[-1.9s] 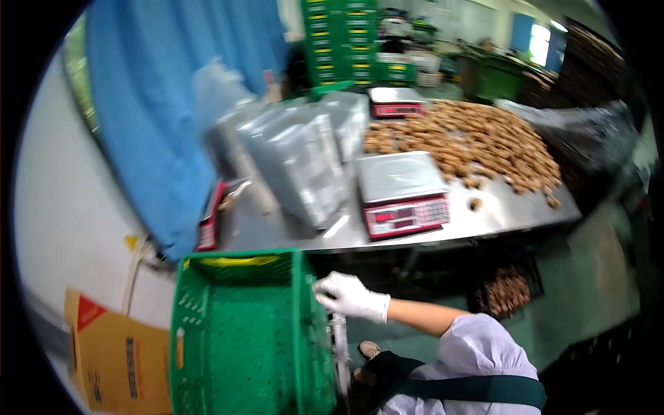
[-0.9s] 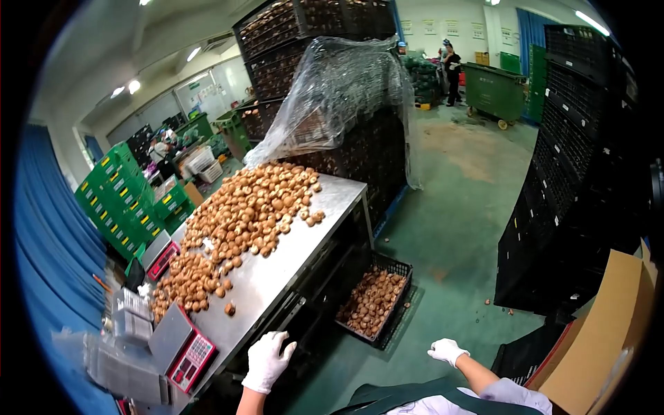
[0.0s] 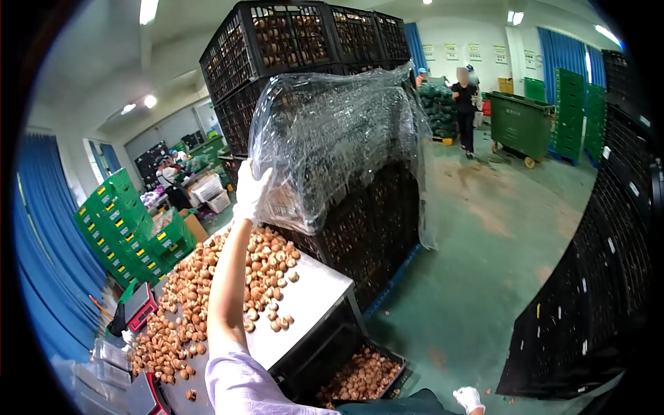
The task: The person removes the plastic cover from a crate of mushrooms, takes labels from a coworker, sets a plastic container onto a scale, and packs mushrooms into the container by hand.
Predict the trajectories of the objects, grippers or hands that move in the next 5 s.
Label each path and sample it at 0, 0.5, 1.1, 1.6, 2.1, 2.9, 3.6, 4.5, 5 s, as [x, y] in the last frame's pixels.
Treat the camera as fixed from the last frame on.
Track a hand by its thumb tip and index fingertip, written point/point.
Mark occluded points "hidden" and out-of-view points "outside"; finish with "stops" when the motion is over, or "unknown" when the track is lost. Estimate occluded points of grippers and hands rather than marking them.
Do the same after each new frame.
clear plastic cover sheet: [337, 140] [359, 127] [408, 142] [429, 171] [417, 168] [413, 190] [424, 219] [450, 307] [412, 351]
left hand: [270, 171]/[250, 159] [274, 112]/[257, 104] [396, 210]/[399, 206] [423, 238]/[426, 235] [392, 222]/[392, 213] [323, 145]/[320, 123] unknown
right hand: [453, 393]/[456, 395] [469, 315]/[472, 318] [429, 218]/[423, 224] [444, 133]/[440, 137] [427, 136]/[422, 139] [446, 145]/[439, 141] [458, 196]/[450, 191] [461, 369]/[456, 367] [469, 403]/[466, 401]

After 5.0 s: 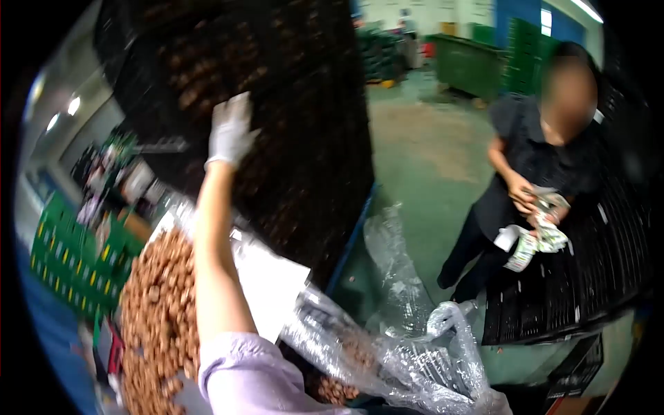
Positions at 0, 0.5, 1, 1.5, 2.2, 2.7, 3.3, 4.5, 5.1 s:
clear plastic cover sheet: [405, 358] [367, 389] outside outside hidden outside outside outside outside
left hand: [256, 128]/[248, 101] [271, 302]/[248, 292] outside/[351, 410] outside outside outside outside outside outside
right hand: [481, 407]/[477, 404] [479, 406]/[474, 398] [437, 409]/[425, 408] outside unknown

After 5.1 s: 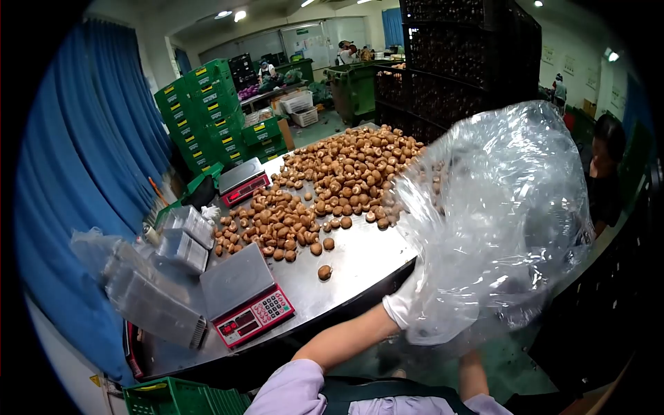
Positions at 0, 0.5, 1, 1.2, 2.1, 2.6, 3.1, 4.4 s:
clear plastic cover sheet: [493, 223] [423, 261] [416, 373] [419, 372] [468, 341] [507, 313] [330, 65] [277, 107]
left hand: [430, 268]/[446, 263] [377, 251]/[377, 252] [400, 372]/[410, 366] [387, 352]/[395, 357] [454, 331]/[456, 307] [488, 314]/[514, 295] [293, 75]/[279, 61] [376, 265]/[375, 259]
right hand: [452, 305]/[440, 302] [494, 314]/[491, 311] [419, 323]/[418, 332] [412, 332]/[410, 340] [473, 306]/[478, 296] [598, 317]/[596, 312] [471, 346]/[465, 348] [403, 252]/[405, 253]

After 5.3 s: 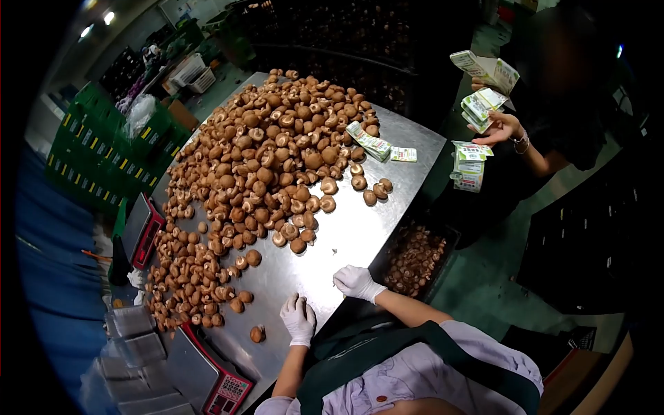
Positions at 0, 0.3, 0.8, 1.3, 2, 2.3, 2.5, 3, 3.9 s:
long green-and-white label strip: [470, 166] [470, 166] [470, 166] [470, 166] [470, 166] [470, 166] [470, 166] [470, 166] [368, 154]
right hand: [335, 281]/[338, 280] [335, 280]/[337, 281] [335, 279]/[337, 279] [337, 279]/[338, 279] [338, 281]/[338, 280] [337, 282]/[338, 279] [338, 281]/[338, 280] [336, 278]/[338, 278] [394, 175]/[388, 151]

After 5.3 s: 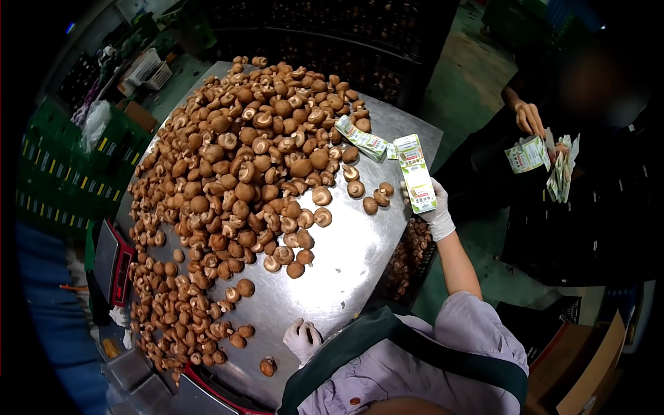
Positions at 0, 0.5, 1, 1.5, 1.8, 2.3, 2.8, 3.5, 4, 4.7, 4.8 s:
long green-and-white label strip: [415, 174] [414, 175] [398, 190] [374, 212] [362, 206] [361, 221] stops
small folded label stack: hidden hidden [406, 153] [406, 153] [406, 153] [406, 153] [404, 153] [414, 166] [401, 180] stops
right hand: [433, 179]/[407, 174] [431, 179]/[407, 175] [415, 190]/[393, 189] [390, 215]/[376, 212] [370, 222]/[371, 205] [396, 189]/[399, 175] [413, 164]/[409, 141] [425, 171]/[424, 168] [404, 186]/[410, 179] [411, 164]/[412, 141] [411, 164]/[411, 143]

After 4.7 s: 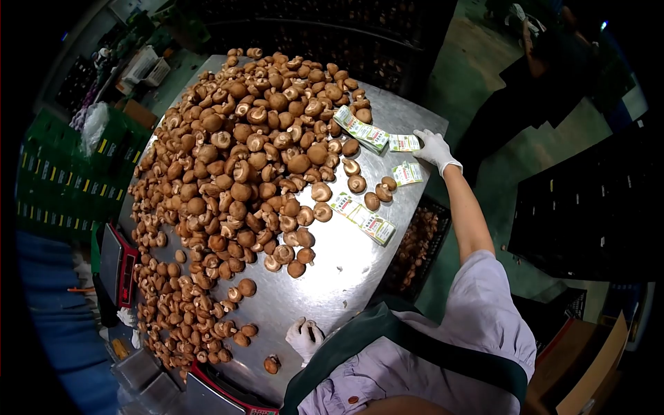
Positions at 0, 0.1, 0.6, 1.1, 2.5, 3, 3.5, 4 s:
thick bundle of long label strips: [361, 130] [361, 130] [361, 130] [361, 130] [361, 130] [359, 131] [354, 144] [363, 150]
right hand: [415, 156]/[416, 131] [415, 156]/[415, 133] [415, 156]/[417, 137] [413, 155]/[422, 146] [402, 150]/[418, 134] [365, 147]/[369, 131] [368, 168]/[362, 151] [386, 162]/[370, 156]

